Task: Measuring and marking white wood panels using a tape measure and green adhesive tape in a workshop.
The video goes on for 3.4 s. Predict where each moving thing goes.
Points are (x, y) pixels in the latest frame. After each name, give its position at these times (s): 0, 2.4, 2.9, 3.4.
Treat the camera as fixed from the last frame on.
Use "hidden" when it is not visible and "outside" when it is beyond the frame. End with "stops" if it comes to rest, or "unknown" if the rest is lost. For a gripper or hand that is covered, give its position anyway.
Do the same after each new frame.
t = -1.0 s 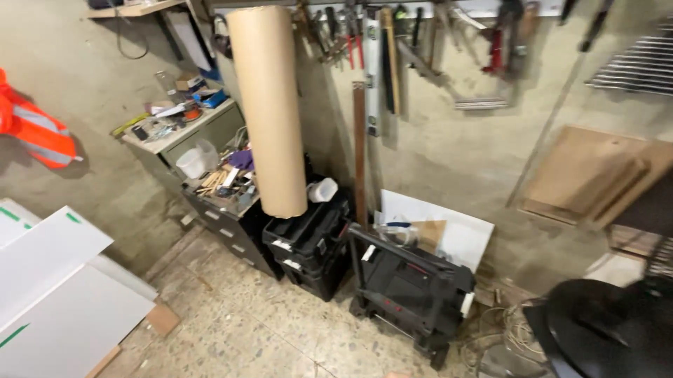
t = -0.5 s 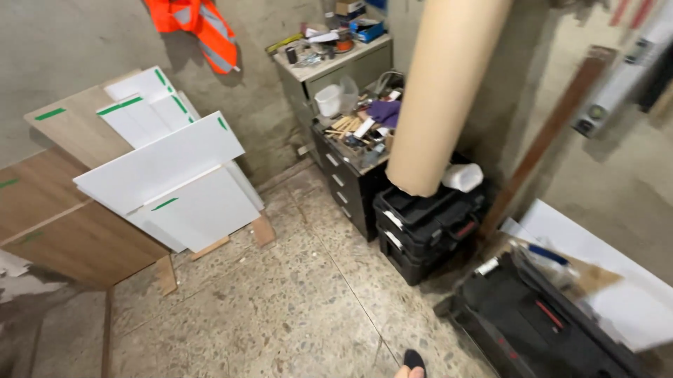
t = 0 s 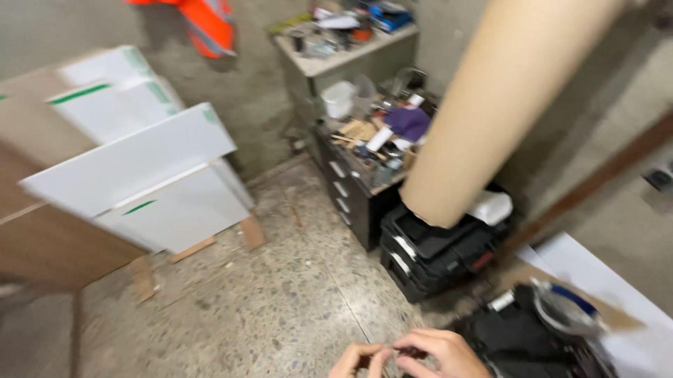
small metal hardware piece: (392, 354) outside hidden hidden

